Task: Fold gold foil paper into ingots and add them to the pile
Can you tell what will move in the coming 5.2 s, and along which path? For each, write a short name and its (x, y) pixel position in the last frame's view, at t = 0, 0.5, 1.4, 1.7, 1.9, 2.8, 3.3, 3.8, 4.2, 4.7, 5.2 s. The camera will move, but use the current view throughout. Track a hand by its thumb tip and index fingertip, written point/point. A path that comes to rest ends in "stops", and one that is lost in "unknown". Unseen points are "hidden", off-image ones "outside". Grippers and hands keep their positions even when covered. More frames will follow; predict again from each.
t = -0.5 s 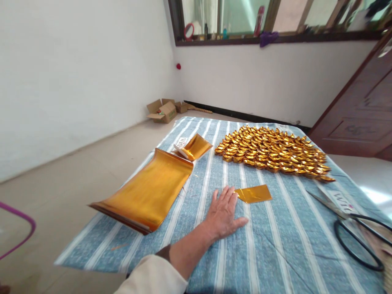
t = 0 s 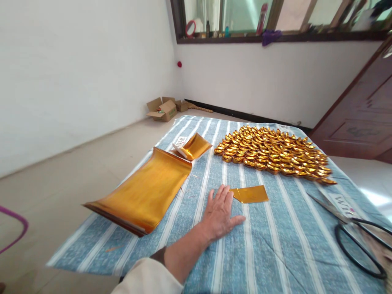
small folded gold foil strip: (250, 194) (250, 194) (245, 207) (241, 213) (237, 211) (234, 202) (236, 197) (232, 198) (232, 197) stops
left hand: (245, 219)/(234, 193) (241, 212)/(233, 193) (235, 199)/(233, 189) (231, 197)/(234, 190) (231, 194)/(233, 194) (231, 195)/(235, 197) (229, 199)/(232, 204) (224, 202)/(231, 205) (220, 208)/(233, 204) (224, 198)/(224, 201) (223, 194)/(223, 198)

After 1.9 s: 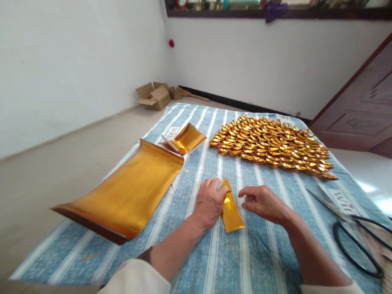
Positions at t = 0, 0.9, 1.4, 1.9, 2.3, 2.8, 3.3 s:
small folded gold foil strip: (231, 210) (228, 200) (230, 195) (226, 196) (226, 196) (227, 192) (226, 192)
left hand: (225, 192)/(227, 192) (225, 194)/(230, 195) (223, 198)/(226, 203) (218, 202)/(225, 205) (213, 208)/(227, 203) (217, 196)/(217, 200) (217, 192)/(216, 197)
right hand: (246, 202)/(238, 200) (235, 192)/(234, 199) (246, 188)/(247, 196) (230, 206)/(229, 204) (227, 203)/(225, 204) (230, 198)/(231, 205) (230, 197)/(231, 203)

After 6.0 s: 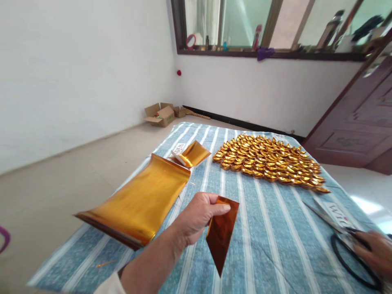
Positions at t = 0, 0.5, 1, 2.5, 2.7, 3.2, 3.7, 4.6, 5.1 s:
small folded gold foil strip: (222, 229) (223, 229) (231, 229) (214, 242) (213, 244) stops
large black-handled scissors: (343, 234) (345, 229) hidden (276, 256) (275, 258) stops
left hand: (234, 211)/(236, 211) (236, 211)/(237, 214) (243, 214)/(243, 218) (234, 224)/(234, 225) (234, 225)/(235, 226) (233, 225)/(232, 226) (234, 226)/(232, 226) (235, 228)/(233, 228) (235, 228)/(234, 229)

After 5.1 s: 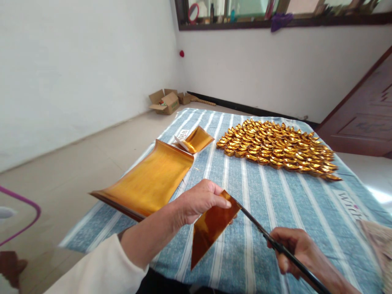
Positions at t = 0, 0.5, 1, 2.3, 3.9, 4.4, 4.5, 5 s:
small folded gold foil strip: (213, 225) (213, 224) (212, 224) (210, 225) (200, 209) (208, 188) (207, 185) (199, 178)
large black-handled scissors: (273, 241) (273, 241) (269, 240) (267, 238) (297, 226) (328, 235) (336, 237) (391, 254)
left hand: (234, 209)/(233, 211) (232, 209)/(234, 211) (232, 210)/(233, 211) (231, 211)/(234, 211) (216, 193)/(219, 194) (216, 174)/(219, 173) (214, 171)/(217, 170) (205, 163)/(207, 163)
right hand: (269, 261)/(272, 256) (267, 263)/(268, 253) (263, 255)/(265, 253) (259, 256)/(266, 252) (289, 234)/(295, 239) unknown

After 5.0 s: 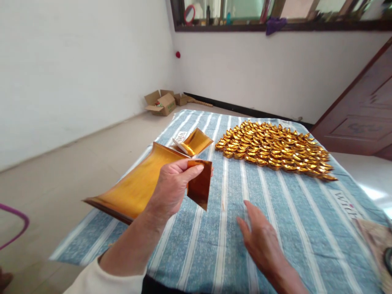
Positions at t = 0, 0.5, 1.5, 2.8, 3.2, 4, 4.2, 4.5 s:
small folded gold foil strip: (200, 183) (196, 166) (244, 192) (242, 188) stops
left hand: (206, 168)/(208, 167) (201, 150)/(204, 148) (237, 205)/(240, 211) (228, 193)/(227, 196) (247, 224)/(244, 203) (249, 229)/(244, 203) stops
right hand: (241, 218)/(241, 203) (215, 215)/(212, 204) (250, 203)/(243, 201) (243, 195)/(240, 198) stops

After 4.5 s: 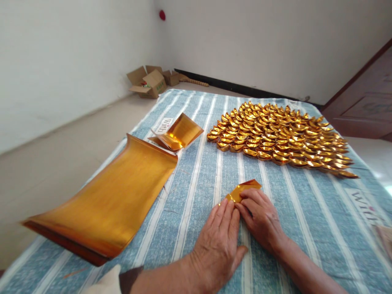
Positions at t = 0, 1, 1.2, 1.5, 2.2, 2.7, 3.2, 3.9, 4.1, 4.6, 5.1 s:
left hand: (248, 246)/(241, 213) (249, 246)/(242, 210) (249, 250)/(241, 215) (248, 256)/(237, 221) (249, 251)/(236, 213) (250, 248)/(237, 210) (248, 241)/(236, 206) (245, 240)/(237, 207) (245, 239)/(235, 207) (245, 239)/(235, 207) (242, 238)/(236, 208)
right hand: (241, 203)/(238, 209) (237, 208)/(231, 201) (237, 208)/(230, 201) (237, 207)/(231, 200) (236, 207)/(231, 200) (237, 208)/(232, 202) (236, 208)/(232, 204) (236, 200)/(231, 201) (238, 202)/(233, 202) (240, 202)/(240, 196) (246, 201)/(245, 197)

